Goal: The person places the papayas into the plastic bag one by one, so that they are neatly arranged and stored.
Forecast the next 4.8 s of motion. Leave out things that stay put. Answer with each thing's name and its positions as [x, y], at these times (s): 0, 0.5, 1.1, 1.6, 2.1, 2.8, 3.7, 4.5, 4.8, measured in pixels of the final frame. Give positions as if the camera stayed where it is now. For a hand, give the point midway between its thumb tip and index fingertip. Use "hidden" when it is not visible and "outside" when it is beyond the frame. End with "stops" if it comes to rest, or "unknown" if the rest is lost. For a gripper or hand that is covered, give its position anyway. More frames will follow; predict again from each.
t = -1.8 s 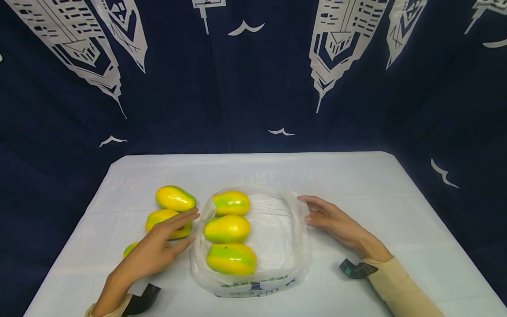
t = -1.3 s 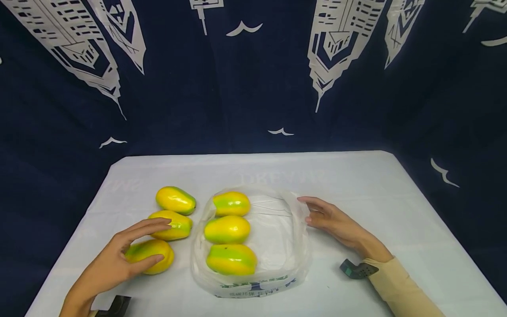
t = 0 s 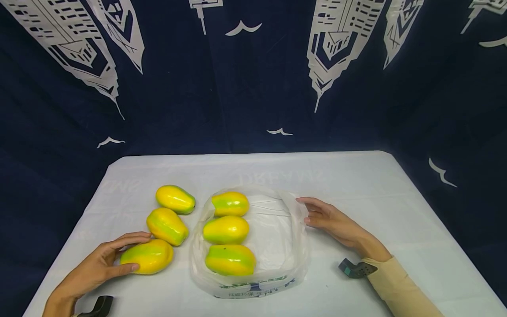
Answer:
yellow-green papaya: [147, 257] [148, 258] [146, 258] [154, 244] [194, 225] [242, 237] [274, 250] [281, 257] [281, 257]
left hand: [150, 252] [151, 253] [148, 252] [158, 239] [200, 222] [255, 234] [287, 248] [294, 254] [291, 253]

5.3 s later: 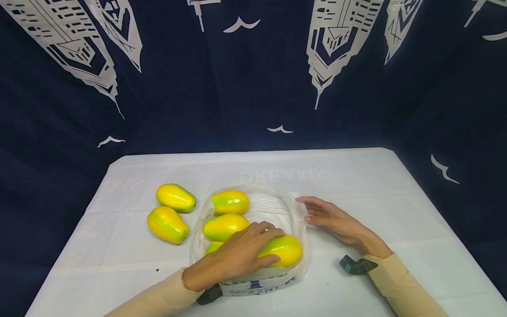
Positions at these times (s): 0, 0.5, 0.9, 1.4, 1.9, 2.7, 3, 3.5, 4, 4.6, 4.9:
yellow-green papaya: [175, 198] [175, 198] [175, 198] [175, 198] [175, 198] [175, 198] [175, 199] [175, 199] [175, 197] [176, 189] [185, 186]
left hand: [289, 247] [277, 235] [254, 218] [214, 198] [191, 194] [183, 195] [185, 195] [185, 195] [185, 192] [186, 184] [195, 182]

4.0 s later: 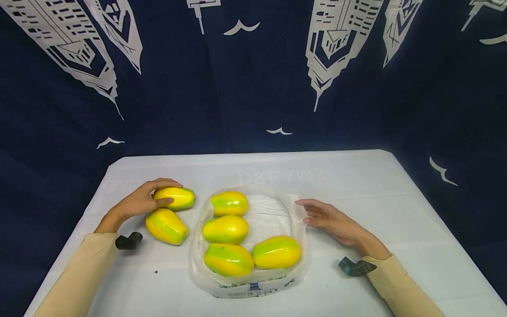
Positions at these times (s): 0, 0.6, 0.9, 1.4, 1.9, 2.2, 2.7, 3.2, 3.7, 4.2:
yellow-green papaya: [174, 198] [176, 190] [185, 187] [205, 191] [237, 201] [255, 211] [268, 217] [274, 223] [275, 225] [273, 228]
left hand: [184, 194] [185, 185] [194, 184] [215, 188] [247, 199] [264, 209] [278, 214] [284, 220] [280, 223] [276, 225]

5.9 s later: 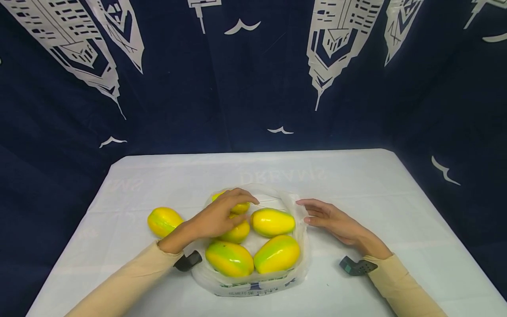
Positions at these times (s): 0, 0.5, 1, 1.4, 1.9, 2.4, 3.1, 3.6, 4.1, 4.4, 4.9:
yellow-green papaya: [165, 222] [165, 222] [165, 222] [165, 222] [168, 227] [167, 228] [168, 209] [180, 189] [229, 185] [245, 186] [263, 191]
left hand: [258, 211] [224, 194] [195, 199] [182, 209] [179, 218] [177, 221] [176, 202] [189, 183] [237, 182] [253, 183] [271, 187]

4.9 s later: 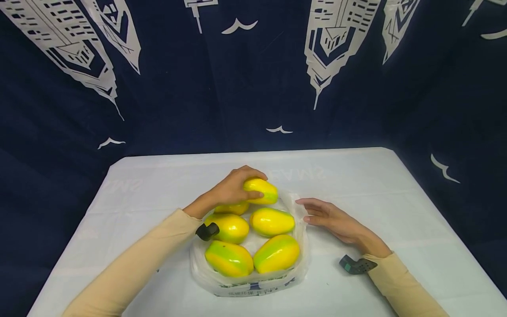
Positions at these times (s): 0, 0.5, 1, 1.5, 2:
yellow-green papaya: [260, 192] [267, 197] [271, 202] [272, 206] [273, 206]
left hand: [270, 187] [278, 193] [281, 198] [278, 202] [280, 203]

